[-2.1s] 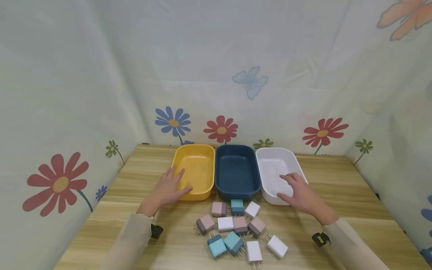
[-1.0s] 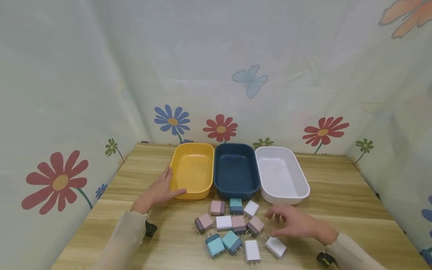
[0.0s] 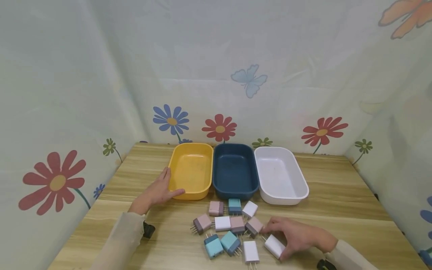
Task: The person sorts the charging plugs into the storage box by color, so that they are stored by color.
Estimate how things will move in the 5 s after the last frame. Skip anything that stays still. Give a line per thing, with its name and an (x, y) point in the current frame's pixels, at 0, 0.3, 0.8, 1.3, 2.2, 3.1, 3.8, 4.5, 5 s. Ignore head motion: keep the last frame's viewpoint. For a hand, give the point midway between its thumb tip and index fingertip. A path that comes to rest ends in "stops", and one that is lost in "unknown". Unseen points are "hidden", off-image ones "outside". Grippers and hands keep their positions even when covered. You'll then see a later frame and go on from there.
white charging plug: (275, 247) (274, 246) (272, 244) (273, 240) (260, 216) (243, 204) (238, 198) (235, 194) (234, 193)
right hand: (264, 242) (265, 242) (264, 241) (265, 237) (253, 213) (237, 203) (230, 197) (229, 194) (228, 193)

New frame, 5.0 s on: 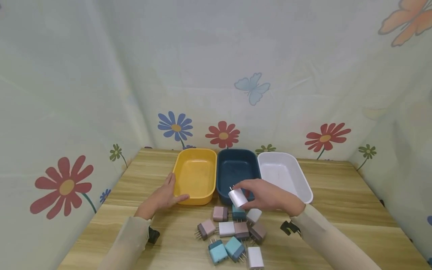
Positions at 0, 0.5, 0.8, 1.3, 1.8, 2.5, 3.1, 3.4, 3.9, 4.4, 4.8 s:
white charging plug: (238, 198) (236, 197) (236, 196) (235, 196) (232, 193) (225, 187) (220, 183) (217, 181) (213, 182) stops
right hand: (232, 198) (229, 197) (229, 197) (229, 196) (226, 193) (220, 187) (214, 183) (211, 181) (208, 182) stops

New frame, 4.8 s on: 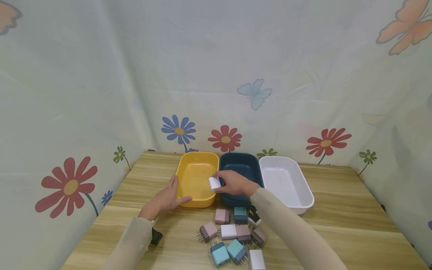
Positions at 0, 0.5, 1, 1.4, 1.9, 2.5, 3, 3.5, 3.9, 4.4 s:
white charging plug: (215, 183) (215, 179) (214, 174) (212, 172) (211, 172) (206, 177) stops
right hand: (209, 184) (209, 179) (209, 174) (207, 173) (206, 173) (213, 163) (226, 176) (243, 203) (250, 210) (250, 214)

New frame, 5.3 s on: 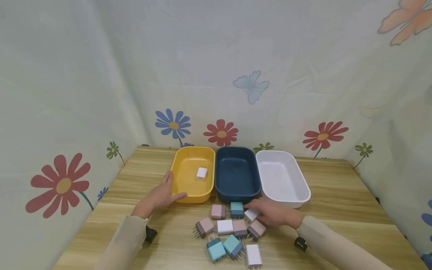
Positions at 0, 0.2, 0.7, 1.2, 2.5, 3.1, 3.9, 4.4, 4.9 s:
white charging plug: (252, 214) (251, 214) (249, 209) (243, 203) (224, 188) (215, 182) (205, 175) (201, 173) (199, 173)
right hand: (245, 210) (245, 211) (244, 206) (238, 200) (218, 188) (208, 182) (200, 175) (196, 173) (194, 173)

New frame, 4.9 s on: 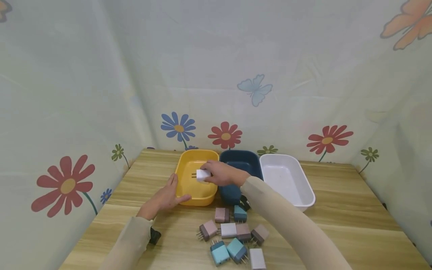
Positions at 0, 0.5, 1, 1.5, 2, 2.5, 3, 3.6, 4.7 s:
white charging plug: (203, 175) (205, 176) (206, 177) (203, 175) (202, 174) (187, 180) stops
right hand: (198, 175) (199, 176) (201, 177) (198, 175) (198, 175) (196, 167) (208, 171) (227, 189) (247, 243)

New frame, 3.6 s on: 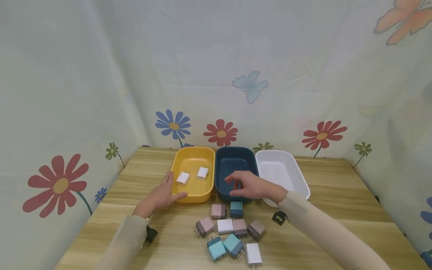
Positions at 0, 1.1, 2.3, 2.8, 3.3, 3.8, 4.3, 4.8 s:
white charging plug: (253, 254) (253, 254) (253, 251) (250, 241) (246, 226) (240, 215) (234, 204) (225, 196)
right hand: (223, 186) (242, 239) (244, 249) (242, 238) (238, 224) (233, 214) (226, 203) (218, 194)

